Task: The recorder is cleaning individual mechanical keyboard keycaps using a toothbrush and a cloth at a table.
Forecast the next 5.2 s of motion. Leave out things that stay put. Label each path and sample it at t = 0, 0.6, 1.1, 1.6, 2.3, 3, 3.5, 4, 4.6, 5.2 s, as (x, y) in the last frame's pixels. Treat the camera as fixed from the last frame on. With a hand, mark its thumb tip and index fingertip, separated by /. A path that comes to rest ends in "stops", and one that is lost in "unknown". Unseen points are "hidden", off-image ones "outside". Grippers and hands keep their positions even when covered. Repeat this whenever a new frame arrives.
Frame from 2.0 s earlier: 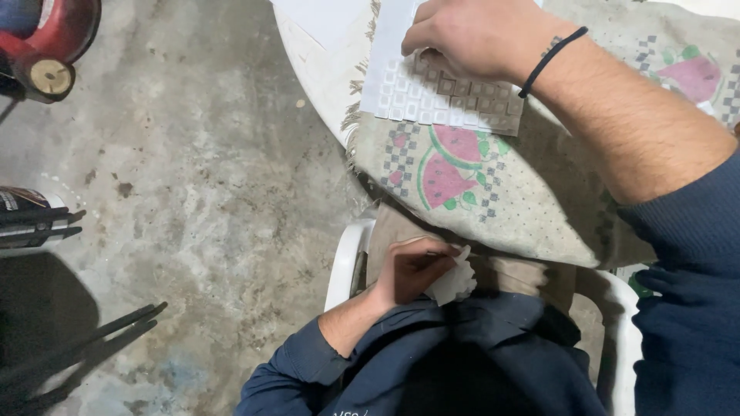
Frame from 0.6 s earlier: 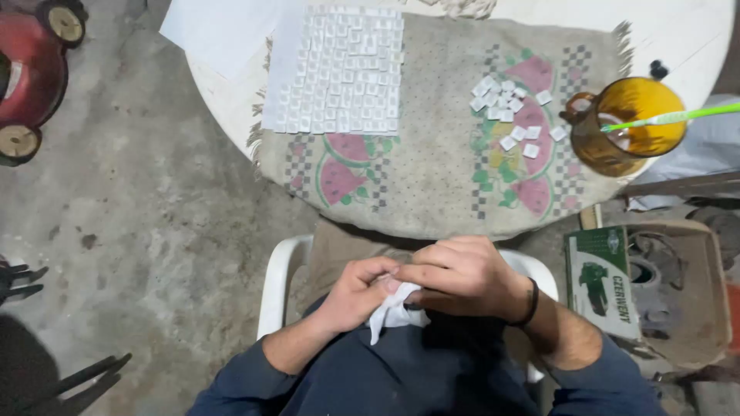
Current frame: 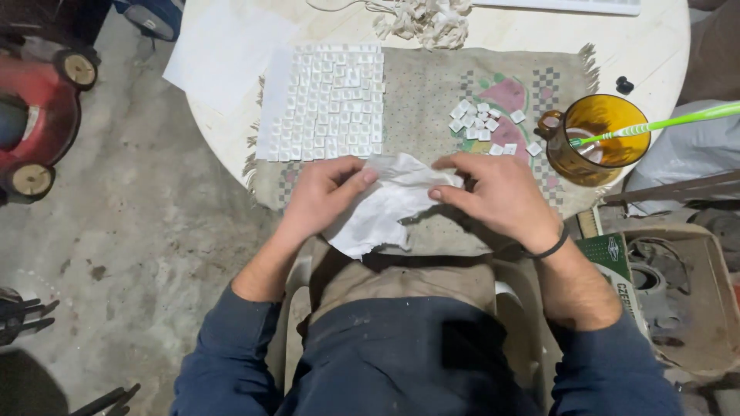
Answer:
white cloth: (384, 203) (388, 168) (378, 149) stops
green and white toothbrush: (657, 125) (657, 125) (657, 125) (657, 125) (612, 101) (611, 111) (597, 178) (556, 194) (541, 203) (527, 214)
white keycap: (510, 149) (510, 149) (510, 149) (510, 149) (498, 157) (483, 167) (508, 160) (541, 173) (524, 181) (521, 175)
left hand: (371, 183)/(367, 185) (423, 250)/(427, 174) (471, 167)/(479, 119) (482, 158)/(489, 118) (506, 132)/(510, 116) (483, 176)/(487, 160) (509, 170)/(513, 157) (538, 175)/(542, 164) (533, 193)/(528, 186) (517, 186)/(519, 172)
right hand: (435, 201)/(441, 178) (462, 269)/(461, 254) (463, 266)/(460, 255) (585, 183)/(591, 171) (644, 90)/(647, 83) (644, 106)/(649, 100) (626, 198)/(626, 175) (563, 221)/(576, 200) (545, 223)/(560, 205) (534, 232)/(545, 214)

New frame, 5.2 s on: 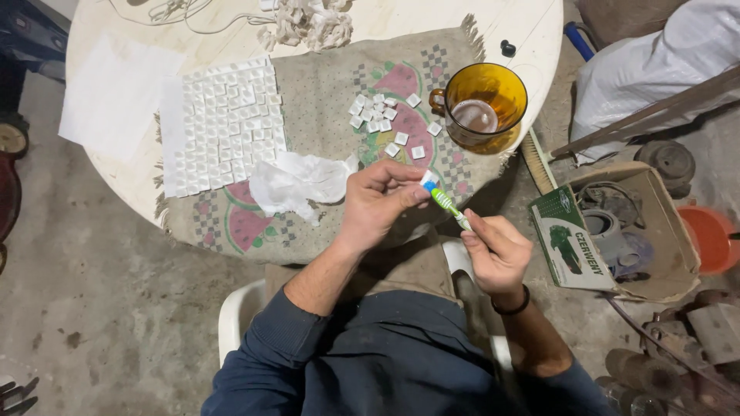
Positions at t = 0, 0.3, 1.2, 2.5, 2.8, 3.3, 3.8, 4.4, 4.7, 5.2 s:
green and white toothbrush: (456, 213) (459, 216) (464, 214) (442, 218) (437, 220) (447, 212) (430, 220) (432, 217) (428, 224) (427, 225)
white keycap: (428, 180) (428, 190) (417, 205) (407, 202) (391, 203) (390, 210) (379, 217) (373, 213) (371, 206) (380, 218)
left hand: (424, 193)/(426, 177) (422, 204)/(419, 190) (414, 215)/(413, 181) (407, 212)/(397, 192) (402, 215)/(374, 162) (400, 218)/(379, 176) (391, 225)/(372, 174) (388, 221)/(370, 173) (378, 214)/(370, 199) (385, 225)/(372, 209)
right hand: (465, 230)/(470, 211) (467, 230)/(471, 213) (481, 225)/(484, 208) (454, 230)/(457, 214) (449, 233)/(451, 215) (456, 229)/(457, 213) (446, 231)/(446, 217) (450, 226)/(450, 212) (446, 236)/(444, 218) (445, 239)/(442, 222)

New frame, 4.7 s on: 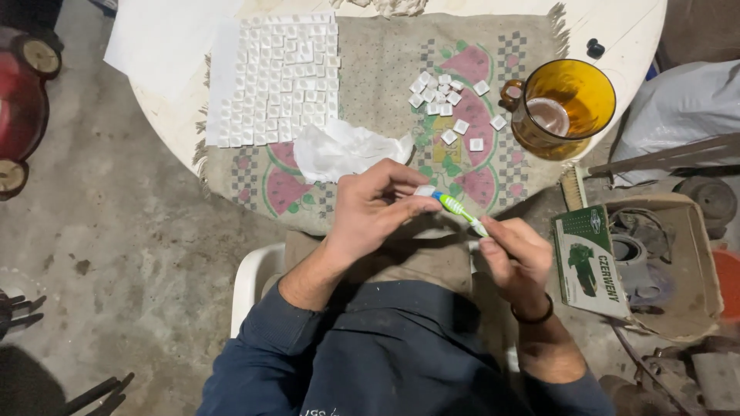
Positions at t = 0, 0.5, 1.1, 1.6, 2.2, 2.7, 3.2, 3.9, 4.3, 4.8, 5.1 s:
green and white toothbrush: (472, 221) (472, 222) (471, 217) (470, 222) (471, 224) (480, 222) (474, 219) (470, 227) (462, 229) (466, 224) (474, 167)
white keycap: (424, 192) (429, 206) (431, 202) (428, 196) (426, 202) (429, 202) (427, 192) (430, 213) (421, 205) (428, 203) (335, 181)
left hand: (431, 201)/(425, 184) (434, 214)/(424, 195) (432, 215)/(425, 191) (421, 203)/(425, 184) (424, 209)/(425, 190) (426, 210)/(426, 194) (421, 202)/(426, 180) (422, 209)/(427, 196) (415, 217)/(412, 195) (416, 215)/(419, 181) (337, 196)/(335, 169)
right hand: (487, 237)/(490, 217) (486, 239)/(489, 222) (482, 235)/(484, 217) (485, 237)/(488, 225) (491, 237)/(493, 225) (497, 234)/(497, 226) (489, 235)/(494, 220) (482, 242)/(486, 224) (472, 246)/(476, 227) (477, 239)/(482, 224) (492, 192)/(495, 174)

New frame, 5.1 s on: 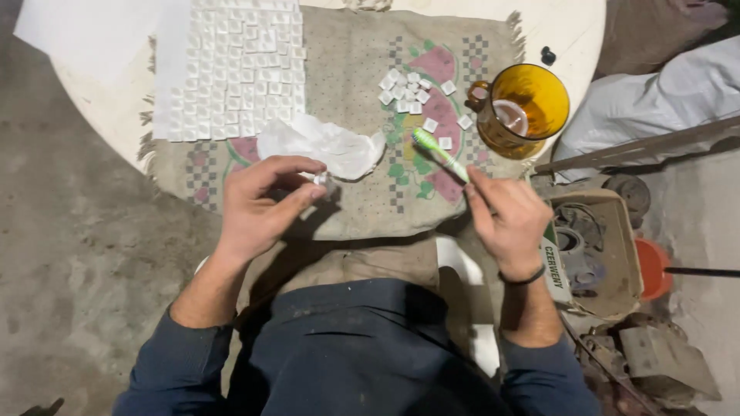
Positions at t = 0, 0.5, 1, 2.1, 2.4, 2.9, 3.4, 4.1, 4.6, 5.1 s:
white cloth: (321, 146) (374, 162) (372, 179) (373, 261) (378, 263) (366, 266) (374, 268) (374, 222) (382, 210) (376, 207)
green and white toothbrush: (453, 165) (474, 177) stops
left hand: (322, 193)/(319, 165) (364, 154)/(365, 128) (378, 178)/(380, 147) (381, 230)/(386, 214) (384, 232)/(389, 218) (371, 235)/(377, 224) (369, 236)/(371, 224) (366, 216)/(370, 187) (380, 198)/(387, 174) (367, 190)/(374, 150)
right hand: (469, 189)/(472, 173) (385, 157)/(399, 134) (388, 173)/(387, 165) (390, 224)/(396, 214) (401, 226)/(400, 218) (391, 227)/(392, 220) (387, 235)/(391, 223) (416, 199)/(417, 193) (415, 198)/(412, 178) (405, 202)/(409, 184)

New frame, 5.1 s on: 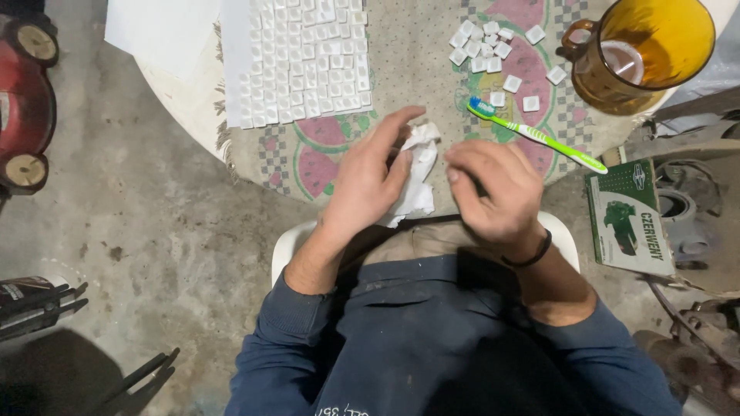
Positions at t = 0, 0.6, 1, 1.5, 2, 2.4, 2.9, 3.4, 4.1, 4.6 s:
white cloth: (416, 173) (412, 190) (381, 197) (359, 182) (359, 182) (359, 182) (359, 182) (359, 182) (376, 174) (489, 66)
green and white toothbrush: (536, 135) (536, 135) (536, 135) (536, 135) (536, 135) (536, 135) (536, 135) (536, 135) (521, 119) (548, 118)
white keycap: hidden hidden (428, 175) (419, 131) (259, 46) (266, 48) hidden hidden hidden hidden
left hand: (407, 152)/(414, 104) (398, 177)/(418, 117) (351, 185)/(366, 146) (369, 250)/(370, 225) (390, 253)/(392, 232) (390, 253)/(390, 235) (388, 256)/(385, 240) (380, 260)/(387, 232) (383, 133)/(385, 101) (428, 34)/(458, 21)
right hand: (451, 165)/(457, 145) (433, 180)/(435, 160) (433, 185)/(433, 169) (424, 133)/(428, 118) (255, 47)/(262, 34) (262, 47)/(269, 41) (261, 22)/(274, 22) unknown

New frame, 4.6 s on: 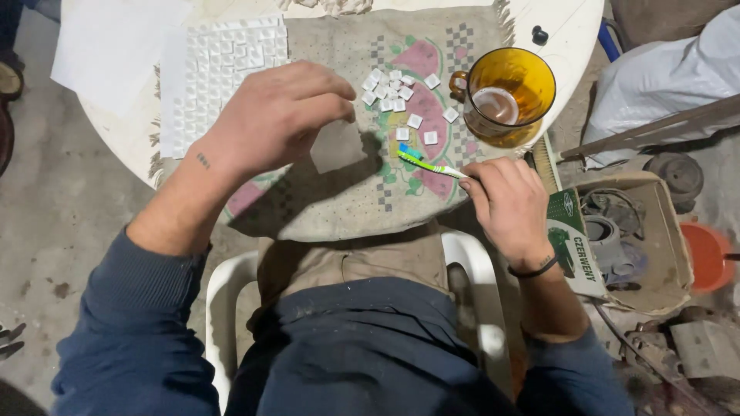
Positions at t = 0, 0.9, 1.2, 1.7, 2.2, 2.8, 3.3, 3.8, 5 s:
white cloth: (338, 144) (337, 94) (352, 102) (345, 97) (330, 68) stops
green and white toothbrush: (445, 171) (451, 158) (454, 158) (455, 155) (452, 152) (455, 147) (563, 113) (528, 125) (549, 89)
white keycap: (369, 98) hidden hidden hidden hidden hidden hidden hidden (395, 144)
left hand: (321, 116)/(338, 108) (328, 75)/(347, 52) (330, 49)/(345, 33) (309, 99)/(320, 62) (346, 73)/(348, 55) (351, 93)/(352, 76) (348, 103)/(356, 83) (347, 104)/(355, 90) (394, 158)/(406, 136)
right hand: (461, 186)/(467, 173) (461, 177)/(464, 163) (464, 176)/(465, 161) (469, 174)/(468, 158) (465, 175)/(465, 160) (470, 168)/(472, 154) (590, 122)/(601, 116) (561, 117)/(553, 103) (571, 102)/(571, 81)

